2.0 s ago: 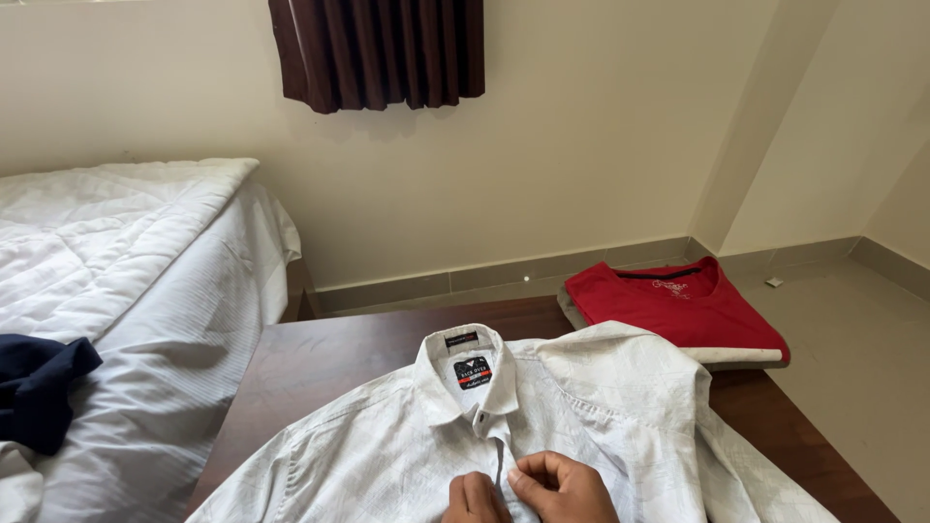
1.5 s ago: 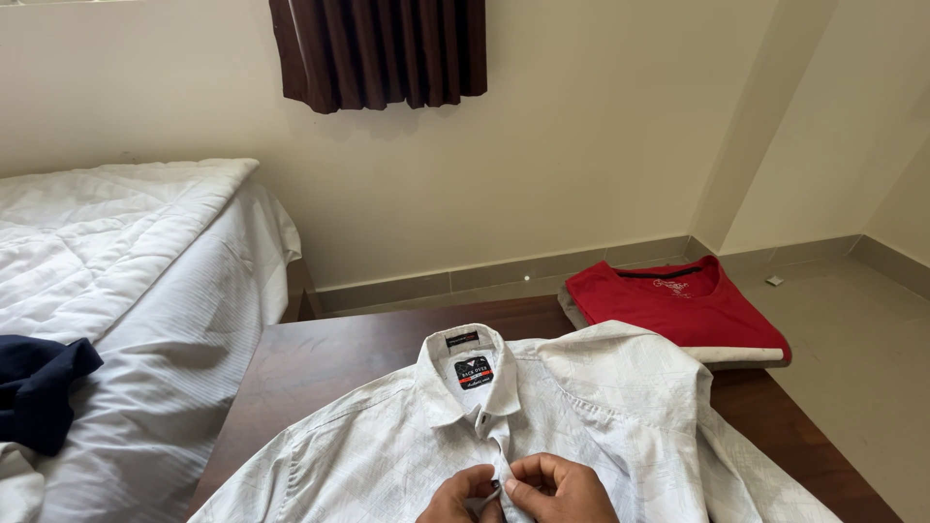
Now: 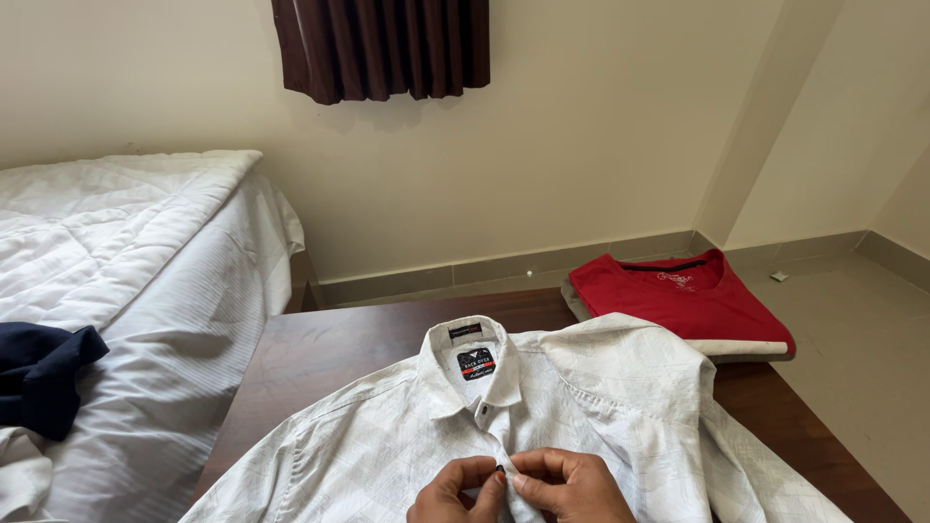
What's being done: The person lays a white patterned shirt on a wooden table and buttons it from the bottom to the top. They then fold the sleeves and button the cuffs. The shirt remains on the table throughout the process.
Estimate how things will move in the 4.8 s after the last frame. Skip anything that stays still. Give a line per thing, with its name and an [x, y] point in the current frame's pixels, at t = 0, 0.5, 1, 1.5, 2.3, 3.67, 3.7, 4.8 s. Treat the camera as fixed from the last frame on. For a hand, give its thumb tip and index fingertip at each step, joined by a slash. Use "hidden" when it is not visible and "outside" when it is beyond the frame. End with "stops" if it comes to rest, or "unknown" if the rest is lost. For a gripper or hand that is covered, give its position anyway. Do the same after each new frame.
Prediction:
left hand: [502, 475]/[489, 463] [495, 471]/[481, 462] [498, 463]/[484, 464] [480, 461]/[480, 468] [490, 467]/[489, 467] [489, 462]/[478, 451] stops
right hand: [517, 479]/[510, 465] [512, 477]/[503, 459] [498, 480]/[499, 461] [494, 484]/[498, 463] [498, 478]/[502, 460] [508, 465]/[506, 462] stops

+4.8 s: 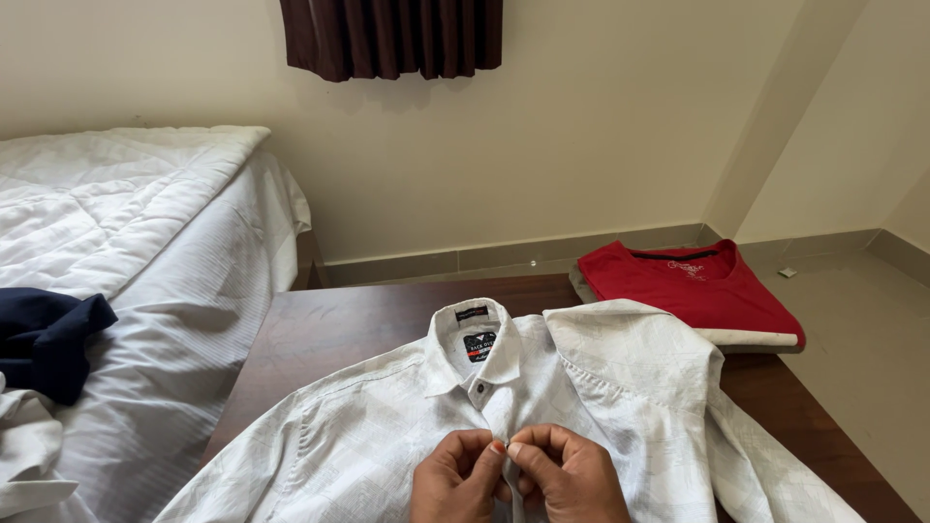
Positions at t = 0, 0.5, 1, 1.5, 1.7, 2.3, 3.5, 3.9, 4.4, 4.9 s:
white patterned button-up shirt: [509, 415] [506, 414] [508, 413] [513, 415] [509, 417] [512, 406] [487, 394] [474, 377] [461, 363] [463, 364]
left hand: [498, 444]/[499, 445] [499, 445]/[499, 440] [502, 452]/[497, 431] [504, 458]/[490, 443] [475, 406]/[466, 381] [466, 348]/[463, 350] [416, 390]/[385, 356] [415, 356]/[386, 323] [385, 323]/[378, 296] [448, 374]/[446, 359]
right hand: [514, 446]/[514, 449] [520, 442]/[511, 445] [514, 455]/[510, 446] [515, 461]/[511, 445] [510, 476]/[513, 455] [495, 489]/[508, 433] [483, 475]/[497, 429] [476, 428]/[485, 385] [473, 385]/[476, 349] [479, 383]/[476, 354]

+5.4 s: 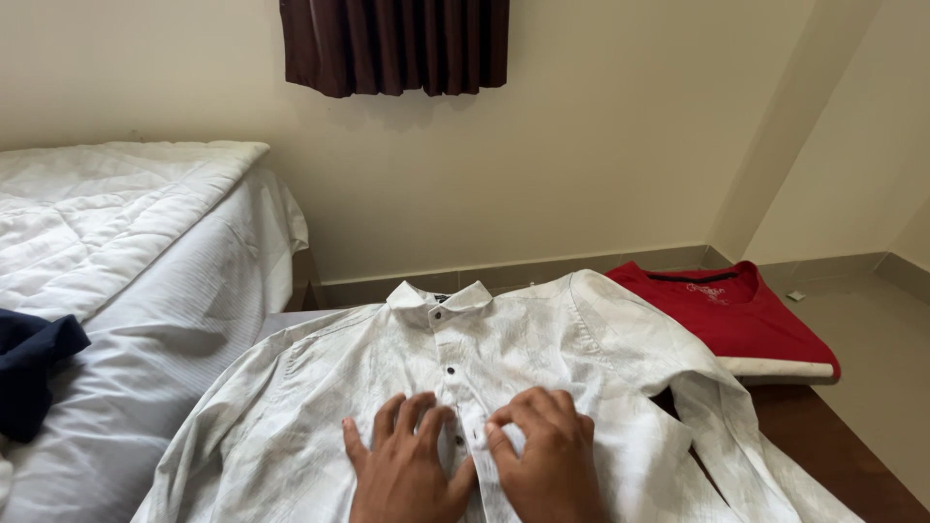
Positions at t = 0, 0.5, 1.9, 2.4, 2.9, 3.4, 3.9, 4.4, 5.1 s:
left hand: [472, 463]/[447, 410] [459, 459]/[467, 432] [454, 450]/[462, 434] [457, 447]/[465, 433] [465, 440]/[469, 435] [468, 427]/[469, 418] [468, 424]/[465, 415] stops
right hand: [492, 432]/[496, 416] [465, 456]/[483, 437] [472, 459]/[484, 436] [481, 444]/[493, 442] [487, 416]/[500, 424] [492, 428]/[490, 431] [489, 439]/[484, 434] [492, 431]/[484, 431] [481, 427]/[480, 426]

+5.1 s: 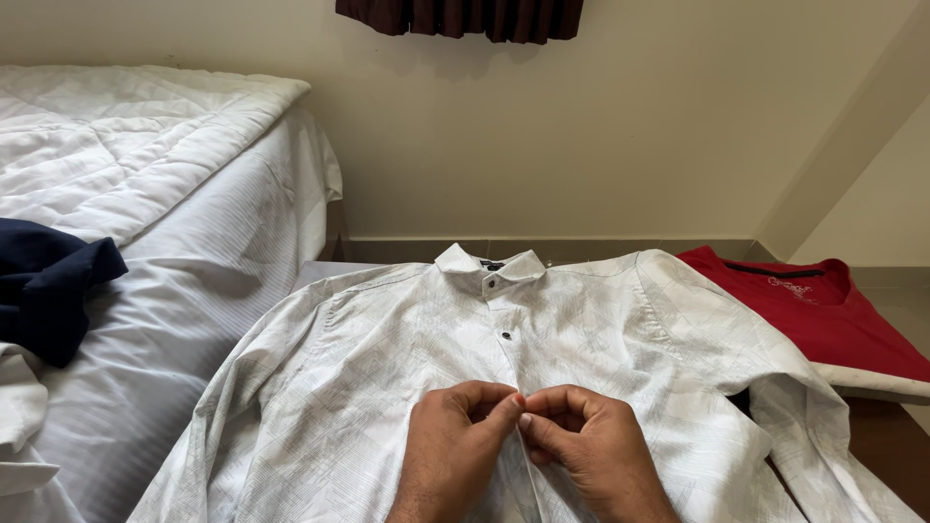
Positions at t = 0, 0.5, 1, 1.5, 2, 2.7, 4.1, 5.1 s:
white patterned button-up shirt: [517, 379] [518, 381] [517, 380] [517, 381] [518, 380] [518, 387] [515, 429] [515, 429]
left hand: [514, 400]/[511, 399] [510, 408]/[507, 414] [510, 403]/[498, 394] [508, 408]/[499, 399] [509, 408]/[500, 402] [514, 419]/[512, 408] [435, 415]/[423, 386] [228, 496]/outside
right hand: [525, 412]/[522, 411] [524, 424]/[522, 416] [528, 414]/[525, 417] [535, 414]/[527, 411] [536, 413]/[529, 409] [540, 416]/[537, 407] [673, 400]/[667, 384] [875, 478]/outside

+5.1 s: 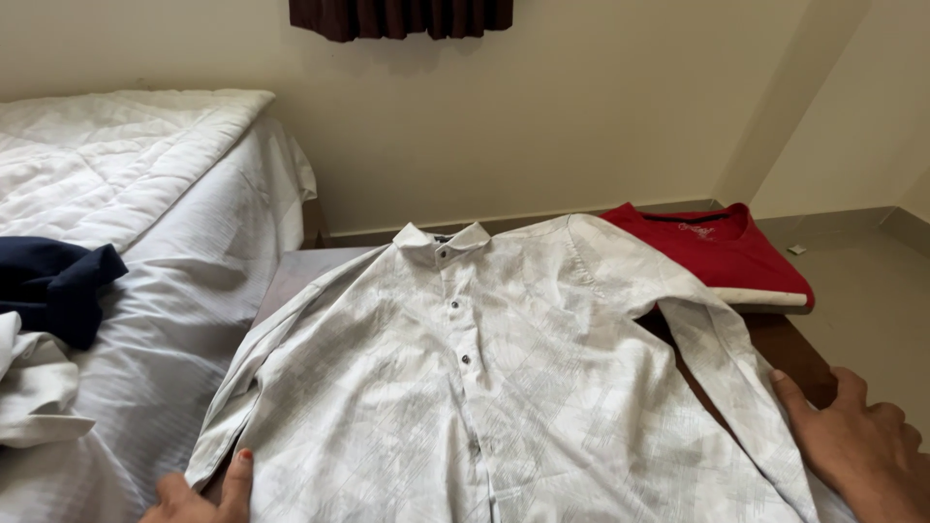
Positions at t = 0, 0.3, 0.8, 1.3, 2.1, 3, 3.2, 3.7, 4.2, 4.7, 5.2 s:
white patterned button-up shirt: [480, 370] [480, 370] [470, 378] [464, 362] [480, 360] [477, 361] [467, 362] [470, 357] stops
left hand: [243, 455]/[188, 485] [225, 474]/[194, 493] [273, 394]/[228, 373] [252, 308]/[238, 317] [459, 363]/[477, 342] [453, 395]/[462, 378] [456, 399]/[458, 377] [472, 398]/[469, 383] [452, 382]/[447, 377] [451, 375]/[449, 382] [457, 371]/[456, 376]
right hand: [787, 380]/[861, 386] [784, 395]/[858, 400] [669, 371]/[695, 346] [513, 365]/[527, 329] [499, 319]/[516, 289] [477, 400]/[487, 387] [481, 391]/[483, 391] [474, 426]/[485, 390] [471, 398]/[488, 389] [480, 372]/[483, 386] [470, 379]/[473, 368]

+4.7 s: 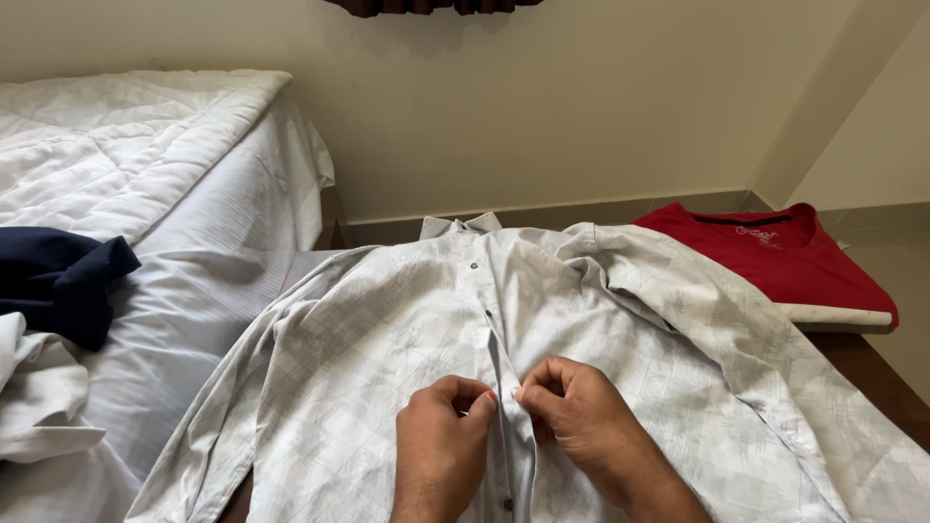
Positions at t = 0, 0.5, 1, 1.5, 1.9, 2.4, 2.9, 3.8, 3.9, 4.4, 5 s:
left hand: [489, 396]/[486, 402] [496, 392]/[494, 396] [494, 395]/[493, 393] [491, 391]/[483, 390] [494, 391]/[482, 389] [498, 392]/[494, 396] [497, 383]/[492, 396] [495, 384]/[503, 398] [494, 387]/[500, 396] [494, 385]/[498, 392] [499, 381]/[499, 387]
right hand: [520, 391]/[524, 407] [511, 401]/[513, 386] [504, 402]/[509, 387] [506, 403]/[512, 386] [505, 402]/[511, 384] [510, 396]/[511, 385] [505, 404]/[510, 381] [505, 410]/[504, 395] [506, 409]/[503, 394] [508, 395]/[505, 389] [513, 395]/[505, 386]

